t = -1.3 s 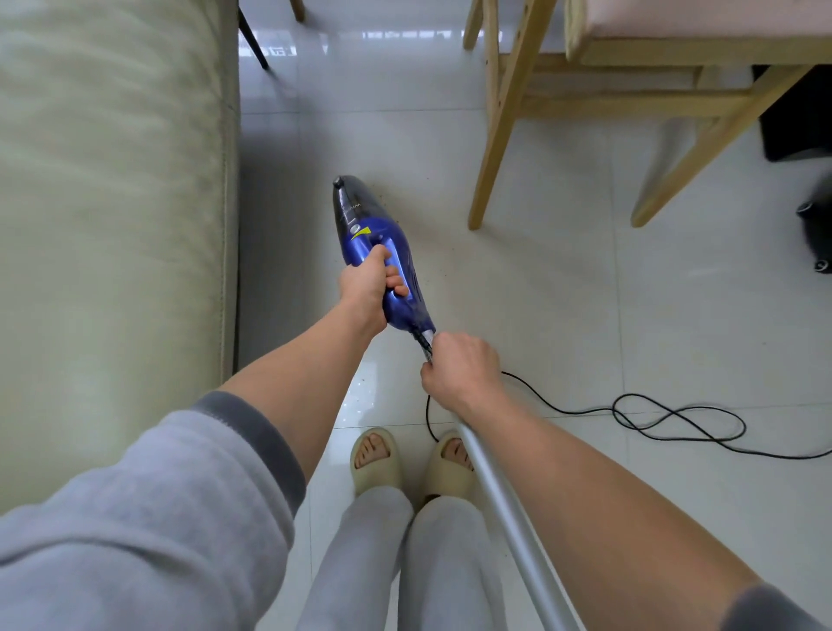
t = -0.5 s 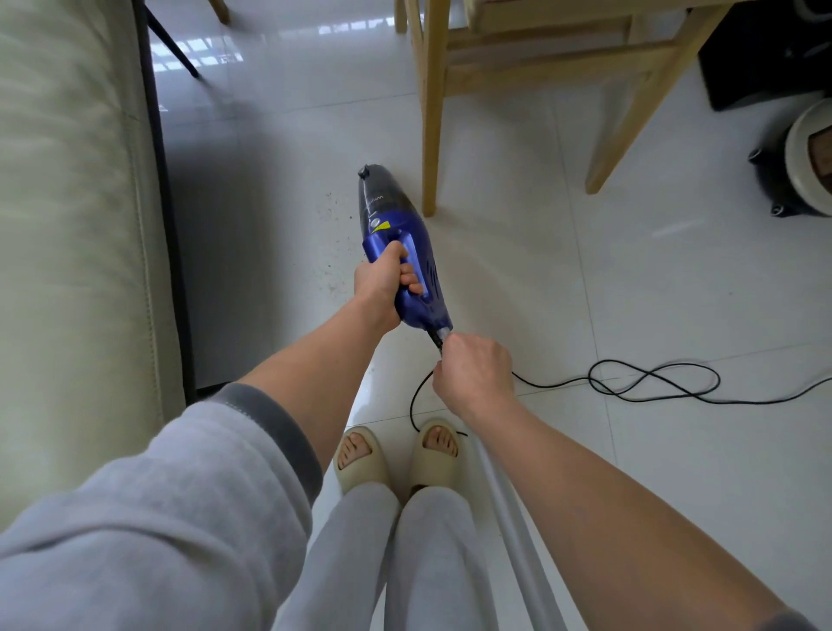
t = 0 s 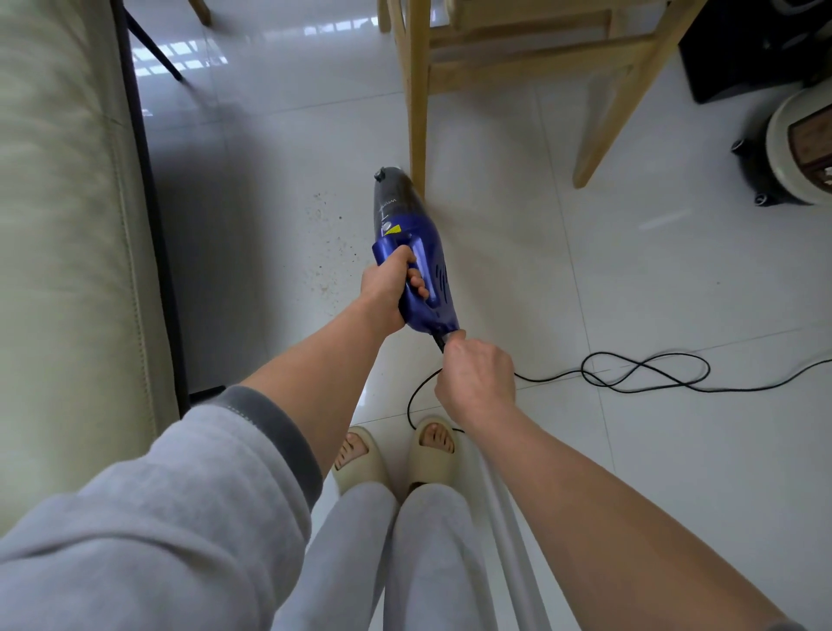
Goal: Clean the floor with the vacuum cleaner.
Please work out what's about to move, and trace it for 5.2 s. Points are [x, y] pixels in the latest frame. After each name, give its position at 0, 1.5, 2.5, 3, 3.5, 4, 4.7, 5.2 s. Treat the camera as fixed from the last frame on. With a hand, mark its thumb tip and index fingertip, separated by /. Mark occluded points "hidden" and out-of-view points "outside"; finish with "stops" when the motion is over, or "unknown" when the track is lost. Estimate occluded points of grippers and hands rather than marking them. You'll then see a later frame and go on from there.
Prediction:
blue corded stick vacuum cleaner: [434, 286] [303, 287] [375, 268] [400, 292] [355, 318] [286, 332] [269, 346] [317, 338]
left hand: [416, 268]/[416, 268] [268, 294]/[272, 287] [348, 257]/[349, 262] [377, 271]/[378, 278] [324, 305]/[323, 307] [257, 320]/[256, 322] [244, 338]/[246, 340] [287, 331]/[292, 333]
right hand: [462, 364]/[460, 345] [337, 346]/[330, 331] [410, 329]/[403, 309] [423, 371]/[425, 367] [383, 396]/[387, 387] [331, 407]/[323, 405] [328, 408]/[320, 409] [371, 402]/[366, 402]

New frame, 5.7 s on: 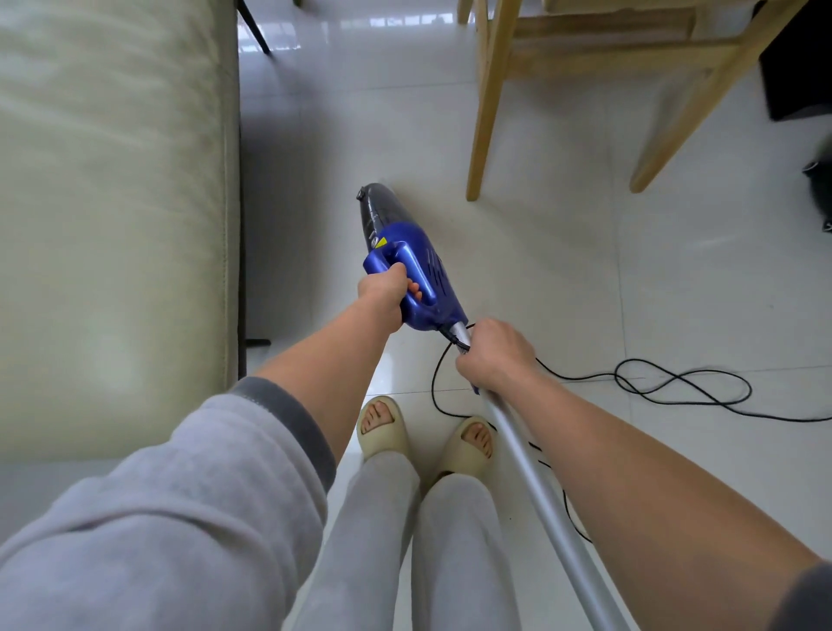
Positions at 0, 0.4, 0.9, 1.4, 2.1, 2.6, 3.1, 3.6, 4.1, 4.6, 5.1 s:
blue corded stick vacuum cleaner: [432, 288] [465, 290] [503, 296] [510, 312] [459, 285] [397, 296] [336, 308] [324, 316] [392, 330] [459, 334] [505, 336]
left hand: [403, 280]/[408, 281] [436, 280]/[440, 282] [476, 283]/[476, 283] [481, 300]/[482, 299] [432, 273]/[437, 273] [371, 289]/[374, 286] [312, 306]/[313, 302] [308, 324]/[313, 319] [376, 335]/[374, 330] [433, 335]/[429, 328] [476, 333]/[470, 327]
right hand: [473, 353]/[470, 349] [502, 360]/[501, 354] [534, 374]/[529, 366] [527, 397]/[531, 389] [473, 370]/[481, 357] [435, 374]/[428, 367] [380, 376]/[370, 366] [382, 377]/[366, 368] [456, 389]/[445, 380] [516, 401]/[503, 391] [550, 412]/[543, 400]

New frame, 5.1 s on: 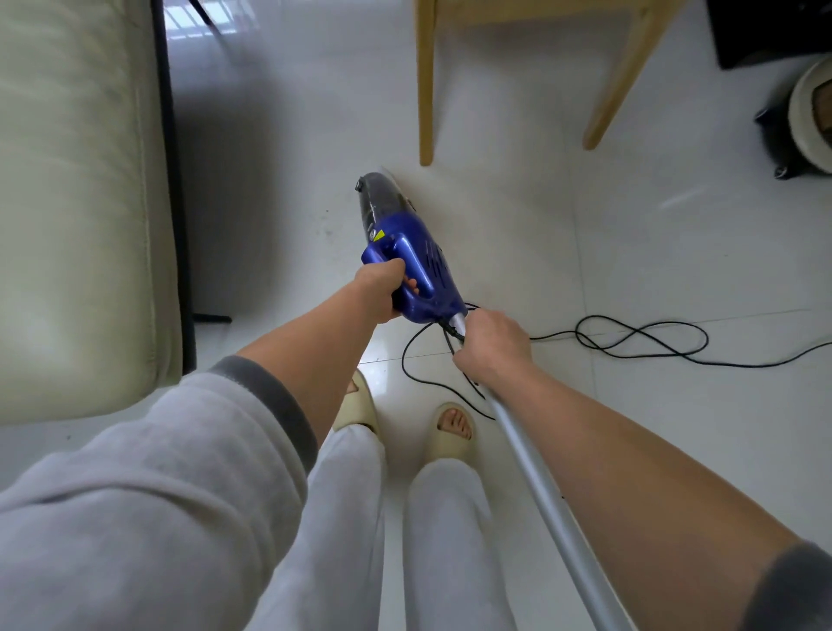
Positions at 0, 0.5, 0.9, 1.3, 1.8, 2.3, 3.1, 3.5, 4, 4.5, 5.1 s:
blue corded stick vacuum cleaner: [432, 277] [478, 288] [502, 270] [496, 259] [506, 250] [521, 292] [450, 289] [397, 285] [303, 301] [280, 316] [320, 315]
left hand: [406, 278]/[404, 275] [450, 283]/[451, 282] [476, 264]/[479, 265] [466, 258]/[470, 256] [476, 252]/[480, 247] [495, 291]/[498, 290] [426, 291]/[430, 287] [376, 285]/[375, 283] [284, 303]/[281, 301] [268, 321]/[267, 319] [305, 320]/[306, 315]
right hand: [474, 347]/[465, 335] [504, 368]/[501, 356] [527, 344]/[525, 330] [524, 332]/[524, 320] [532, 322]/[531, 308] [556, 369]/[562, 353] [490, 366]/[491, 357] [447, 356]/[441, 347] [358, 358]/[348, 347] [346, 368]/[331, 365] [382, 370]/[367, 361]

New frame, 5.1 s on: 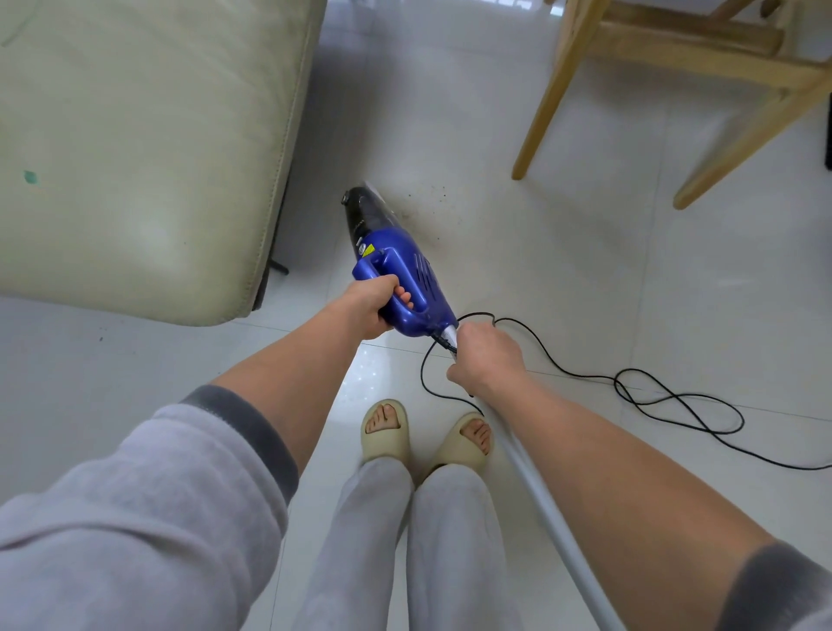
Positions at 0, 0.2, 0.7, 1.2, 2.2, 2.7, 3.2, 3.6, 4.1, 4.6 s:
blue corded stick vacuum cleaner: [421, 293] [435, 296] [471, 304] [505, 311] [585, 324] [628, 340] [597, 335] [532, 314] [425, 299] [367, 310]
left hand: [399, 293]/[404, 289] [413, 294]/[417, 291] [448, 298]/[453, 297] [478, 306]/[486, 304] [553, 314]/[563, 315] [595, 328]/[608, 329] [575, 323]/[584, 324] [509, 305]/[517, 307] [405, 293]/[410, 294] [350, 307]/[355, 307]
right hand: [469, 362]/[460, 349] [484, 365]/[474, 353] [515, 378]/[506, 364] [544, 391]/[537, 375] [616, 405]/[607, 385] [629, 425]/[645, 418] [585, 422]/[601, 403] [533, 402]/[544, 376] [461, 372]/[459, 349] [412, 383]/[406, 360]

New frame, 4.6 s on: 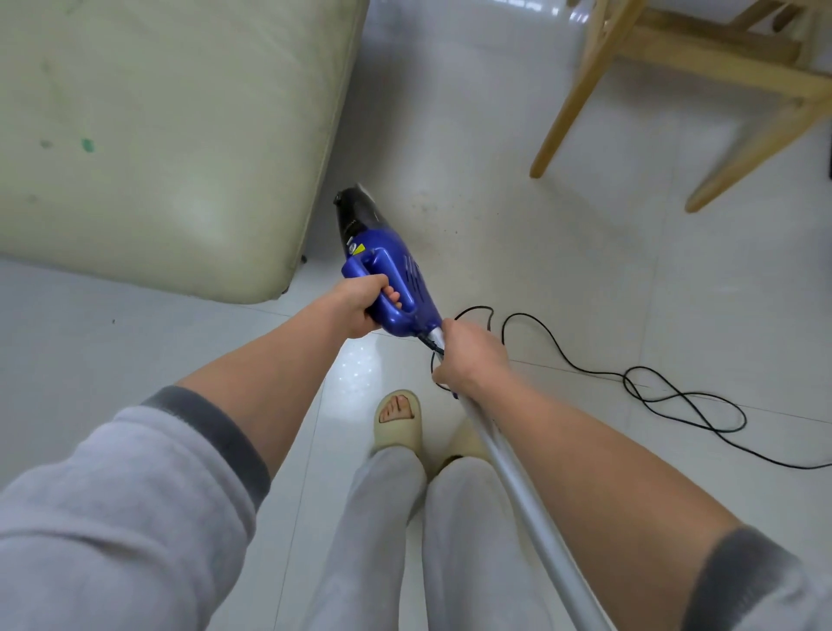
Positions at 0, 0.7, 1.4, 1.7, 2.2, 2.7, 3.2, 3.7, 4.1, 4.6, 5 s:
blue corded stick vacuum cleaner: [408, 293] [437, 303] [491, 314] [519, 319] [562, 328] [613, 349] [665, 374] [627, 375] [548, 354] [488, 339] [437, 333]
left hand: [389, 290]/[395, 290] [418, 297]/[423, 297] [469, 304]/[477, 306] [495, 309]/[504, 311] [533, 316]/[542, 318] [583, 338]/[592, 339] [639, 361]/[649, 365] [614, 370]/[621, 372] [531, 348]/[541, 353] [472, 331]/[477, 334] [420, 328]/[425, 329]
right hand: [452, 365]/[446, 343] [476, 378]/[473, 358] [522, 390]/[523, 367] [548, 397]/[548, 378] [588, 409]/[592, 391] [634, 432]/[639, 413] [669, 458]/[680, 434] [626, 466]/[626, 417] [552, 441]/[553, 397] [508, 425]/[506, 388] [465, 414]/[461, 376]

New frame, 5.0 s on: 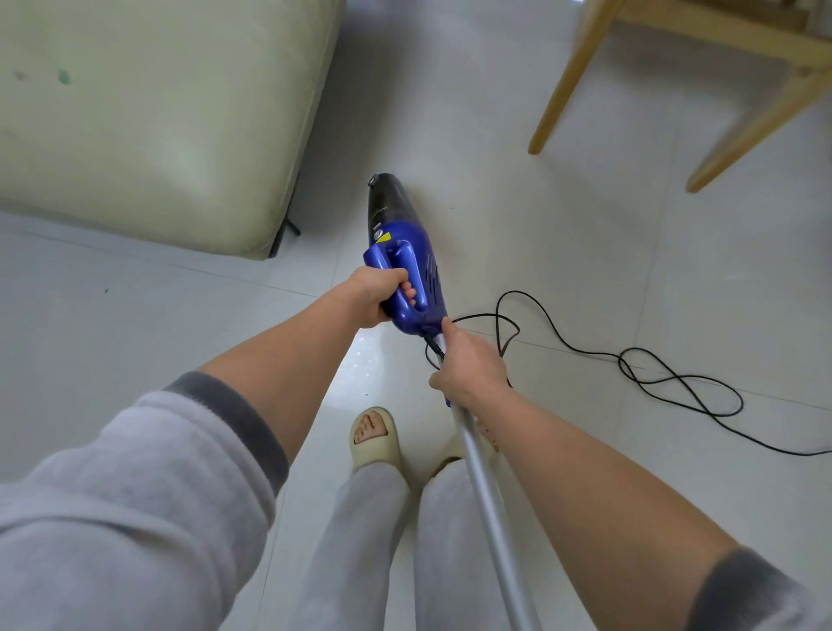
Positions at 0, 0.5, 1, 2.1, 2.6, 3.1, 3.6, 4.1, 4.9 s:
blue corded stick vacuum cleaner: [420, 289] [378, 298] [384, 301] [477, 318] [541, 329] [579, 355] [524, 341] [451, 342] [371, 353]
left hand: [404, 284]/[408, 284] [362, 301]/[365, 297] [371, 303]/[376, 299] [458, 311]/[468, 313] [516, 321]/[528, 324] [555, 349]/[566, 351] [502, 332]/[512, 335] [434, 336]/[440, 337] [358, 352]/[363, 350]
right hand: [447, 371]/[444, 334] [430, 366]/[415, 332] [433, 373]/[422, 343] [510, 396]/[502, 365] [572, 410]/[563, 377] [600, 442]/[594, 403] [547, 424]/[544, 385] [490, 422]/[482, 387] [416, 431]/[406, 397]

